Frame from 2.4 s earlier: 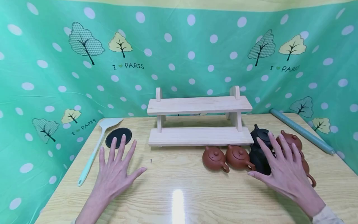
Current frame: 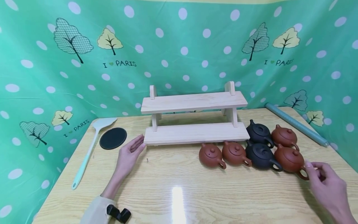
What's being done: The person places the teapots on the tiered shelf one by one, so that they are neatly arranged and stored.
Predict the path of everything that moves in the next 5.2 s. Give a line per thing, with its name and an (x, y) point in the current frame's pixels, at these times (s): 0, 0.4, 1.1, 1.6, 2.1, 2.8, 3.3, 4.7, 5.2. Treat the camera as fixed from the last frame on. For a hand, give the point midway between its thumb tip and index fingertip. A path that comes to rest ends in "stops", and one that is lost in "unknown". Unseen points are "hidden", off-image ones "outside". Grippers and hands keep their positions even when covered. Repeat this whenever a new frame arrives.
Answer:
reddish-brown clay teapot: (289, 159) (289, 159) (290, 159) (291, 159) (293, 155) (283, 145) (271, 139) (238, 126) (226, 121)
right hand: (310, 166) (307, 169) (306, 172) (309, 171) (311, 169) (300, 158) (288, 151) (254, 133) (242, 129)

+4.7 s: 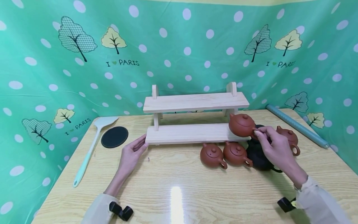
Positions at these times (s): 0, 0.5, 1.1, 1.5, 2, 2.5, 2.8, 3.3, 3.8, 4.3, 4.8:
reddish-brown clay teapot: (242, 125) (231, 121) (223, 118) (217, 115) (209, 114) (205, 109) (201, 107) (196, 104) (189, 101) (182, 98) (180, 97)
right hand: (256, 134) (244, 129) (236, 126) (230, 123) (221, 120) (216, 116) (212, 113) (206, 109) (198, 105) (191, 102) (188, 101)

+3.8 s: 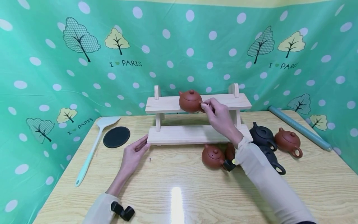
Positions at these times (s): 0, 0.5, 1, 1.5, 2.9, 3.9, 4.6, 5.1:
reddish-brown clay teapot: (191, 101) (185, 99) (182, 98) stops
right hand: (200, 106) (194, 103) (190, 102) (187, 101) (209, 108) (240, 125) (260, 136) (272, 145)

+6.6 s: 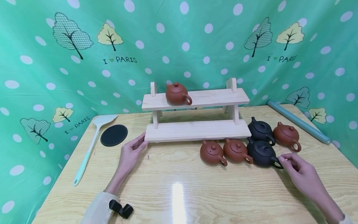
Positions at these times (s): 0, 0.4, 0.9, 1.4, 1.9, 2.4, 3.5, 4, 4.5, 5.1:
black clay teapot: (262, 154) (262, 153) (262, 154) (263, 155) (264, 155) (263, 152) (256, 140) (249, 135) (243, 130) (236, 123)
right hand: (280, 158) (277, 164) (277, 165) (278, 165) (281, 164) (283, 162) (277, 150) (269, 145) (261, 138) (254, 130)

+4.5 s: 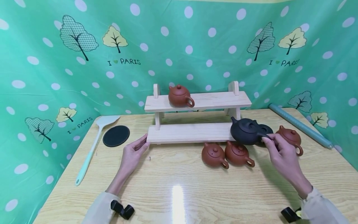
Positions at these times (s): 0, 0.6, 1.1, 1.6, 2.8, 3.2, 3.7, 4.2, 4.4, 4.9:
black clay teapot: (246, 132) (239, 125) (234, 119) (229, 113) (215, 101) (211, 99) (206, 98) (205, 96) stops
right hand: (263, 141) (256, 133) (250, 127) (245, 120) (229, 107) (223, 104) (217, 102) (215, 100) stops

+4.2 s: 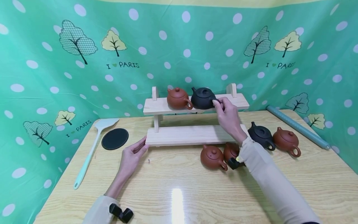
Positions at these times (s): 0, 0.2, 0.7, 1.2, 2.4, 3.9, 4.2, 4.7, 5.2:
right hand: (213, 102) (212, 102) (212, 102) (224, 104) (243, 133) (252, 160) (249, 164) (247, 165) (246, 166)

